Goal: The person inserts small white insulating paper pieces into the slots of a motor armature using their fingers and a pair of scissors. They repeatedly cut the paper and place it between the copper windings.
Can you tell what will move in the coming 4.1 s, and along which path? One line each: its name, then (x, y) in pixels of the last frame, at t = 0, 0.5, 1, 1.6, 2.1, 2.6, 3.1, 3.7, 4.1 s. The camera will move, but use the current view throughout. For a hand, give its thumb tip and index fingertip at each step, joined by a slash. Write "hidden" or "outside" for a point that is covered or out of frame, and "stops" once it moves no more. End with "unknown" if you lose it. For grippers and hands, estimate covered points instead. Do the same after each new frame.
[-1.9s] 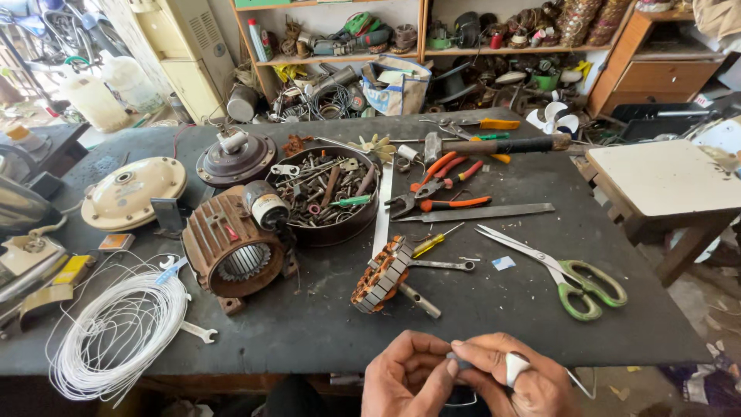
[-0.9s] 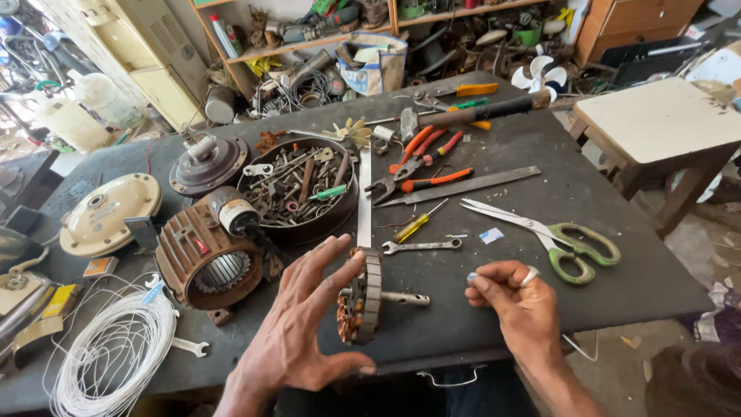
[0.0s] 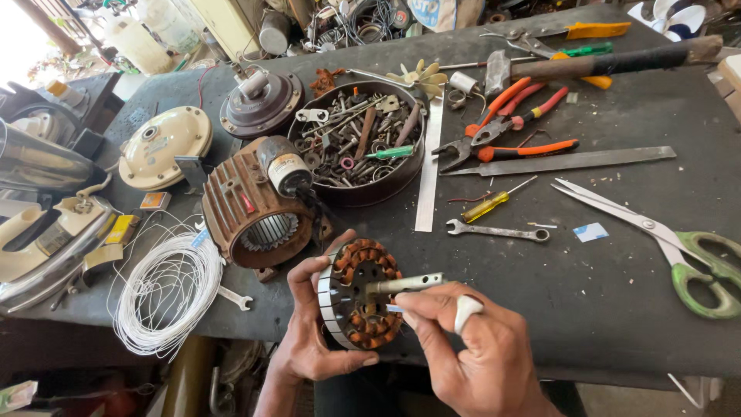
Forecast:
motor armature with copper windings: (360, 294) (357, 295) (368, 287) (371, 280) (376, 277) (390, 277) (375, 267) (364, 262) (367, 256)
small folded blue-white insulating paper piece: (394, 308) (353, 312) (367, 301) hidden hidden (407, 273) (402, 269) (397, 264) (393, 260)
left hand: (374, 356)/(324, 253) (368, 362)/(327, 253) (375, 352)/(349, 236) (375, 346)/(355, 229) (385, 348)/(361, 224) (399, 352)/(374, 224) (382, 333)/(357, 213) (368, 331)/(347, 210) (361, 316)/(347, 205)
right hand: (410, 313)/(407, 298) (376, 316)/(365, 302) (388, 299)/(377, 292) (388, 297)/(381, 288) (397, 288)/(390, 281) (418, 283)/(414, 278) (421, 264)/(415, 262) (428, 267)/(425, 254) (405, 261)/(398, 255)

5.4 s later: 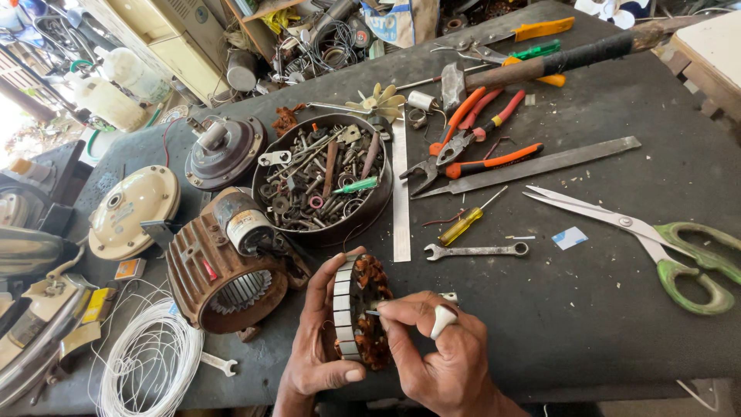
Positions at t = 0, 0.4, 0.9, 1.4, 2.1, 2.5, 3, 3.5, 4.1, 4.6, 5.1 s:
motor armature with copper windings: (359, 310) (356, 311) (360, 318) (360, 320) (355, 324) (355, 327) (354, 329) (353, 324) (349, 321) (362, 322) (371, 328)
small folded blue-white insulating paper piece: (372, 312) (368, 313) (374, 321) (373, 325) (367, 331) (364, 332) (364, 332) (363, 331) hidden hidden hidden
left hand: (360, 373)/(339, 253) (357, 375)/(339, 254) (333, 338)/(345, 259) (337, 342)/(346, 261) (332, 346)/(343, 264) (331, 347)/(341, 265) (329, 351)/(341, 267) (327, 340)/(335, 264) (328, 336)/(334, 263) (345, 340)/(338, 271) (357, 344)/(335, 280)
right hand: (388, 320)/(388, 310) (385, 319)/(383, 308) (387, 318)/(378, 313) (387, 319)/(376, 320) (380, 324)/(368, 323) (377, 329)/(367, 328) (376, 340)/(365, 333) (380, 334)/(371, 326) (371, 324)/(365, 318) (377, 373)/(395, 308) (404, 368)/(414, 310)

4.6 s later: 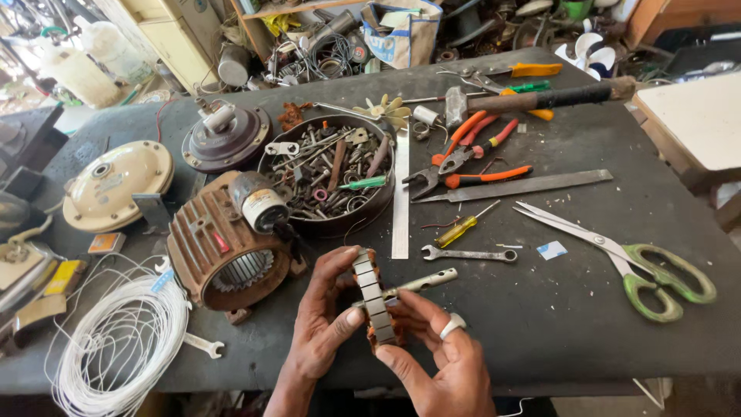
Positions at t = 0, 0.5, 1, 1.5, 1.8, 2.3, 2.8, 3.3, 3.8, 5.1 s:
motor armature with copper windings: (374, 299) (382, 305) (380, 303) (373, 307) (370, 309) (376, 300) (394, 295) (396, 292) (398, 294) (404, 280)
left hand: (362, 310)/(354, 251) (374, 315)/(355, 256) (368, 314)/(354, 254) (347, 313)/(351, 256) (346, 319)/(348, 259) (350, 325)/(348, 292) (384, 314)/(381, 301) (363, 349)/(361, 339) (372, 352)/(378, 289) (412, 343)/(397, 278)
right hand: (384, 346)/(402, 291) (407, 345)/(418, 294) (413, 338)/(419, 297) (401, 344)/(408, 296) (402, 340)/(409, 290) (412, 336)/(420, 288) (427, 334)/(437, 285) (431, 322)/(439, 278) (431, 327)/(441, 277) (459, 291)/(445, 268)

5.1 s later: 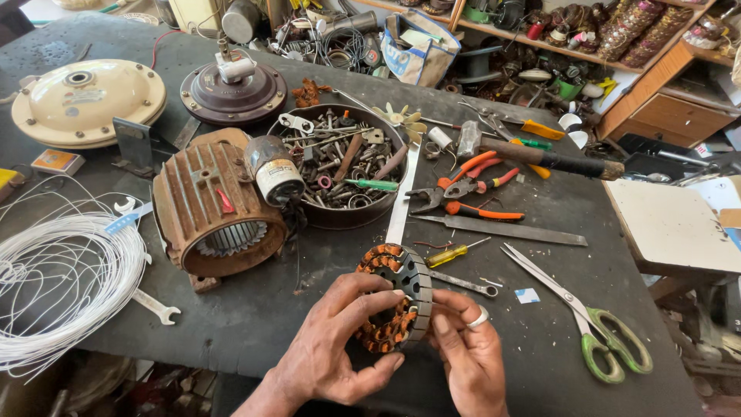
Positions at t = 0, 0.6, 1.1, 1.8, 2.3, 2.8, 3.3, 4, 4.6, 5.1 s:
motor armature with copper windings: (395, 297) (397, 296) (400, 303) (401, 310) stops
left hand: (393, 361)/(397, 294) (403, 364)/(402, 292) (404, 310)/(403, 300) (399, 308)/(404, 295) (426, 376)/(410, 301) (422, 369)/(408, 319) (400, 340)/(401, 309) (390, 344)/(399, 329) (401, 329)/(398, 314) (378, 309)/(374, 298)
right hand: (441, 319)/(432, 294) (432, 307)/(428, 297) (429, 309)/(424, 300) (430, 314)/(423, 308) (436, 318)/(431, 304) (424, 342)/(428, 314) (425, 349)/(428, 318) (424, 348)/(422, 315) (423, 350)/(423, 312) (423, 350)/(426, 308)

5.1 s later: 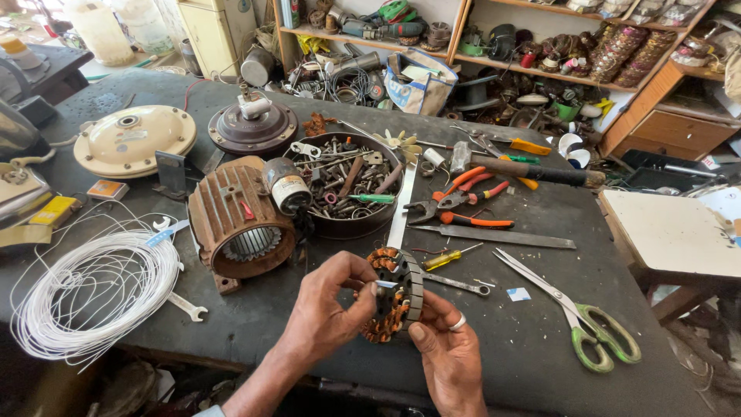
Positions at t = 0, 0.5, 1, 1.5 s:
motor armature with copper windings: (393, 294) (395, 283) (393, 275) (390, 274)
small folded blue-white insulating paper piece: (386, 284) (412, 285) (414, 308) (413, 311)
left hand: (371, 285)/(367, 276) (393, 279)/(393, 264) (383, 264)/(402, 253) (389, 273)/(398, 255)
right hand: (414, 327)/(417, 293) (427, 290)/(426, 286) (426, 311)/(421, 305) (426, 312)/(423, 308)

